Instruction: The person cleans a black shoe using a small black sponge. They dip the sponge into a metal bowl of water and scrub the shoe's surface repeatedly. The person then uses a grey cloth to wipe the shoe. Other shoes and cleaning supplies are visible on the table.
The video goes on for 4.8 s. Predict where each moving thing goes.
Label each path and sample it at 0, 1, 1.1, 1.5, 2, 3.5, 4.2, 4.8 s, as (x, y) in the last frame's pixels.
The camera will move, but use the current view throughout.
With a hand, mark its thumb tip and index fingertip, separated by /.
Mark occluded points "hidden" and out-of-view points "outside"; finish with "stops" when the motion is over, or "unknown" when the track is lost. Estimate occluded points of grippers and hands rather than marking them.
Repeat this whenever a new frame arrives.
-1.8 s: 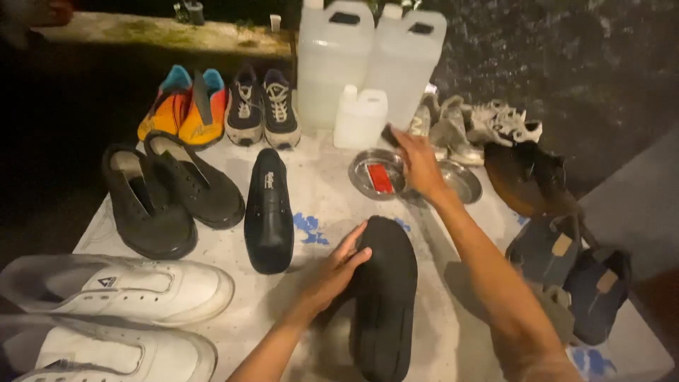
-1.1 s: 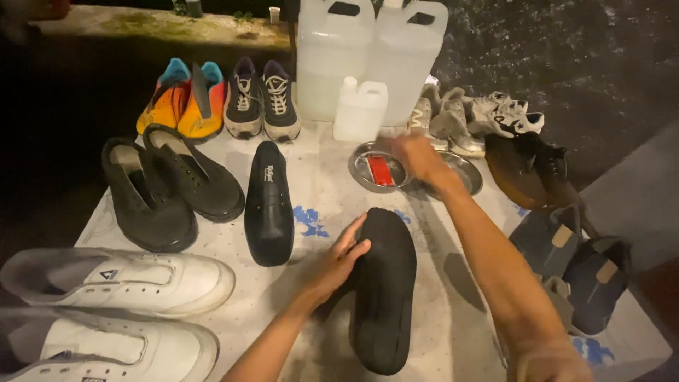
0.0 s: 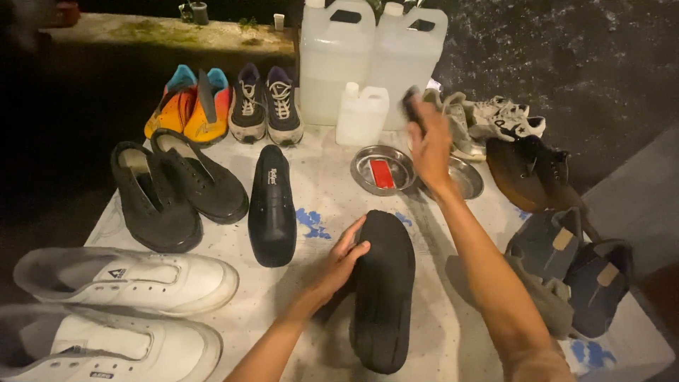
small black scrubbing sponge: (412, 107) (396, 131) (393, 131) (402, 116) (417, 100) (386, 130) (390, 163) (428, 138)
right hand: (409, 122)/(411, 100) (391, 142)/(399, 117) (390, 143)/(397, 118) (397, 136)/(401, 110) (415, 113)/(421, 86) (391, 142)/(386, 128) (390, 169)/(379, 159) (425, 141)/(439, 132)

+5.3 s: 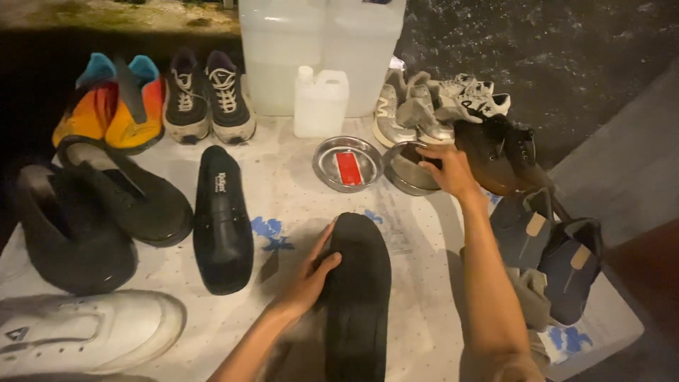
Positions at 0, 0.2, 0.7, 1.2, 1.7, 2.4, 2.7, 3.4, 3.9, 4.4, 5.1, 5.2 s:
small black scrubbing sponge: (418, 156) (419, 158) (415, 162) (423, 151) (426, 137) (430, 138) (428, 139) (432, 139) (437, 129) (440, 134) (429, 125) (413, 151)
right hand: (419, 163)/(416, 147) (419, 167)/(416, 151) (418, 172)/(413, 155) (417, 164)/(429, 138) (419, 150)/(430, 124) (424, 150)/(434, 123) (422, 151)/(432, 124) (425, 150)/(436, 123) (432, 139)/(444, 116) (435, 144)/(447, 121) (429, 135)/(431, 110) (427, 160)/(412, 143)

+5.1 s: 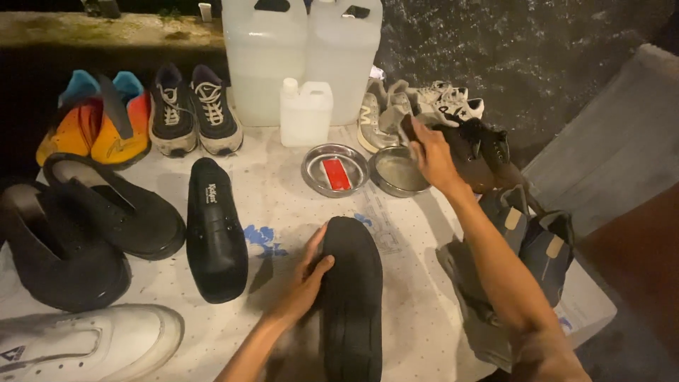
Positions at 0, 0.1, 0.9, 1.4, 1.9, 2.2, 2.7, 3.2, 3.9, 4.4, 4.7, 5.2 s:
small black scrubbing sponge: (410, 129) (396, 155) (414, 141) (407, 148) (405, 162) (410, 159) (407, 159) (406, 154) (405, 169) (417, 149) (408, 154) (412, 142)
left hand: (331, 256)/(327, 224) (331, 256)/(325, 225) (331, 256)/(326, 225) (335, 255)/(328, 224) (335, 255)/(329, 224) (336, 254)/(328, 222) (335, 254)/(328, 222) (336, 255)/(328, 223) (342, 254)/(335, 225) (344, 257)/(334, 227) stops
right hand: (410, 139)/(411, 116) (409, 162)/(395, 147) (413, 149)/(409, 131) (409, 160)/(402, 149) (413, 169)/(399, 157) (412, 168)/(404, 158) (410, 166)/(402, 154) (408, 164)/(401, 148) (401, 170)/(410, 132) (412, 160)/(417, 123) (416, 163)/(393, 148) (417, 155)/(406, 131)

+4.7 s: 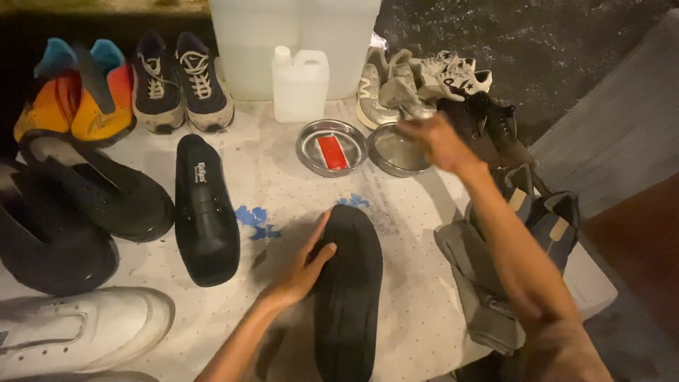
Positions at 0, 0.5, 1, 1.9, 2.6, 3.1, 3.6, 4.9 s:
small black scrubbing sponge: (410, 132) (415, 118) (361, 229) (359, 230) (358, 211) (350, 212) (349, 218) (361, 212)
black shoe with ridged sole: (348, 294) (349, 295) (348, 297) (332, 282) stops
left hand: (336, 239)/(330, 207) (339, 243)/(330, 208) (339, 243)/(329, 216) (326, 347)/(335, 296) (337, 340)/(322, 291) (336, 339)/(322, 292) (338, 340)/(324, 294) (334, 335)/(317, 287)
right hand: (418, 141)/(394, 125) (420, 132)/(408, 106) (354, 227)/(343, 209) (361, 249)/(351, 214) (351, 227)/(352, 192) (342, 227)/(338, 199) (340, 234)/(337, 207) (349, 220)/(349, 194)

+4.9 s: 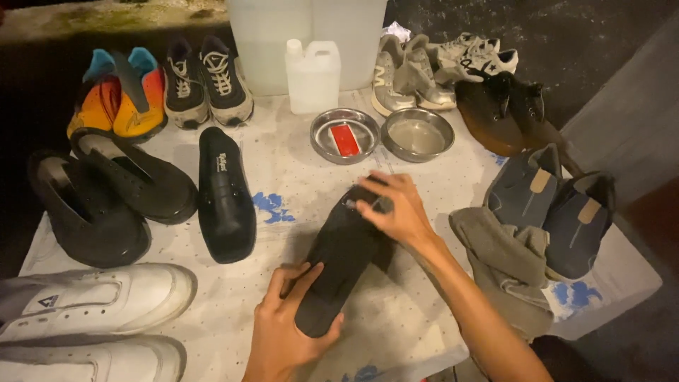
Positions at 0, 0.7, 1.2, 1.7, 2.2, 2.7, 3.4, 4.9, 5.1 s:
left hand: (338, 314)/(321, 267) (339, 315)/(319, 266) (342, 316)/(324, 271) (341, 313)/(323, 268) (335, 311)/(316, 265) (335, 307)/(314, 263) (335, 310)/(316, 265) (328, 302)/(311, 261) (330, 304)/(311, 261)
right hand: (357, 206)/(358, 180) (359, 198)/(351, 180) (352, 198)/(352, 181) (362, 192)/(362, 172) (362, 196)/(363, 175) (365, 213)/(361, 189) (368, 208)/(367, 187) (373, 210)/(369, 186) (371, 221)/(365, 194)

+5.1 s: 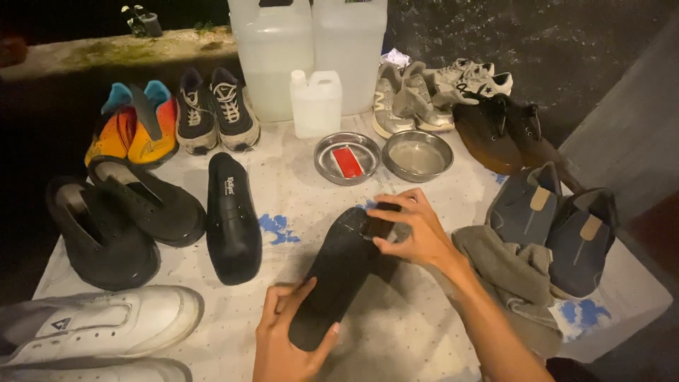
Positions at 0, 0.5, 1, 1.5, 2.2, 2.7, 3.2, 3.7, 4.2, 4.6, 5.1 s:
small black scrubbing sponge: (381, 222) (376, 213) (381, 216) (385, 223) (389, 219) (384, 210) (383, 204) (378, 205) (374, 207) (371, 199) (380, 204)
right hand: (374, 240)/(367, 214) (365, 230)/(366, 203) (375, 228)/(371, 203) (381, 243)/(372, 216) (384, 240)/(374, 214) (379, 221)/(377, 201) (375, 216)/(376, 195) (372, 218)/(370, 198) (367, 215)/(364, 196) (365, 212)/(365, 190) (374, 217)/(369, 194)

